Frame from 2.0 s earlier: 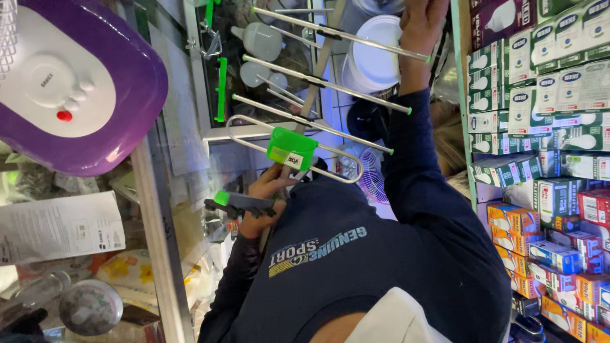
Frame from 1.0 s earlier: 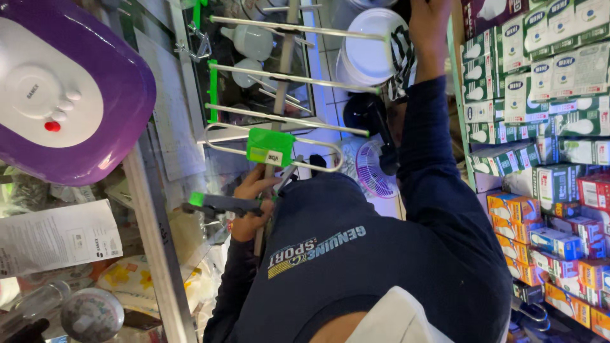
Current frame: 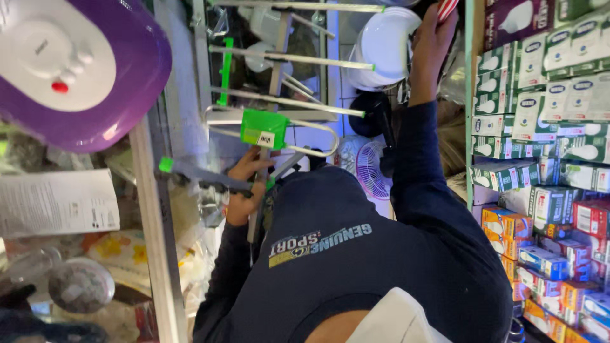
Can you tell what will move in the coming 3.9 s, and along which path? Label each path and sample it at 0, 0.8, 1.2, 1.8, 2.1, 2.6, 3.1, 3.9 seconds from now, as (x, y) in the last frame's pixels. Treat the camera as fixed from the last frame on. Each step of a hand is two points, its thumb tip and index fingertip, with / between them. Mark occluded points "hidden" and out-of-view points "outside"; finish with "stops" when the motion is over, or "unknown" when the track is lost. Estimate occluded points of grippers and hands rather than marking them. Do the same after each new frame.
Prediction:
TV antenna with green plastic box: (264, 129) (264, 109) (270, 105) (315, 59) (318, 41) (292, 37) (277, 25) (280, 27)
screwdriver with red striped handle: (448, 10) (292, 45) (288, 37) stops
short aluminium rod: (313, 26) (313, 26) (313, 26) hidden hidden hidden hidden (350, 91)
left hand: (266, 174)/(274, 160) (265, 162)/(274, 144) (263, 160)/(276, 142) (307, 115)/(319, 94) (310, 94)/(322, 73) (277, 68)/(285, 52) (270, 77)/(280, 62) (279, 52)/(287, 41)
right hand: (432, 11)/(436, 3) (297, 60)/(304, 52) (324, 89)/(326, 73) (340, 136)/(333, 112) (337, 127)/(331, 110) (341, 84)/(337, 69) (320, 30)/(316, 16) (339, 99)/(330, 97)

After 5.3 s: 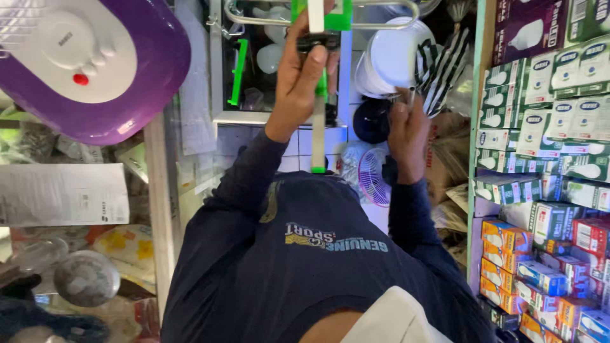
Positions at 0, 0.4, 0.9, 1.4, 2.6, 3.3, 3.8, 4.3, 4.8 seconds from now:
TV antenna with green plastic box: (321, 13) (325, 7) outside outside outside stops
short aluminium rod: (412, 97) (373, 69) (381, 49) (366, 44) (374, 45) (371, 47) (377, 48) (376, 52) (372, 52)
left hand: (320, 58)/(318, 13) (330, 70)/(330, 11) (347, 55)/outside (348, 47)/outside (355, 49)/(369, 15) (356, 49)/(372, 16) (360, 48)/(366, 10) (360, 55)/(368, 10) (360, 49)/(365, 9)
right hand: (403, 102)/(396, 89) (397, 78)/(396, 72) (406, 59)/(401, 41) (402, 60)/(393, 43) (397, 60)/(399, 51) (391, 64)/(395, 58) (395, 63)/(399, 56) (391, 64)/(391, 64) (386, 66)/(385, 71)

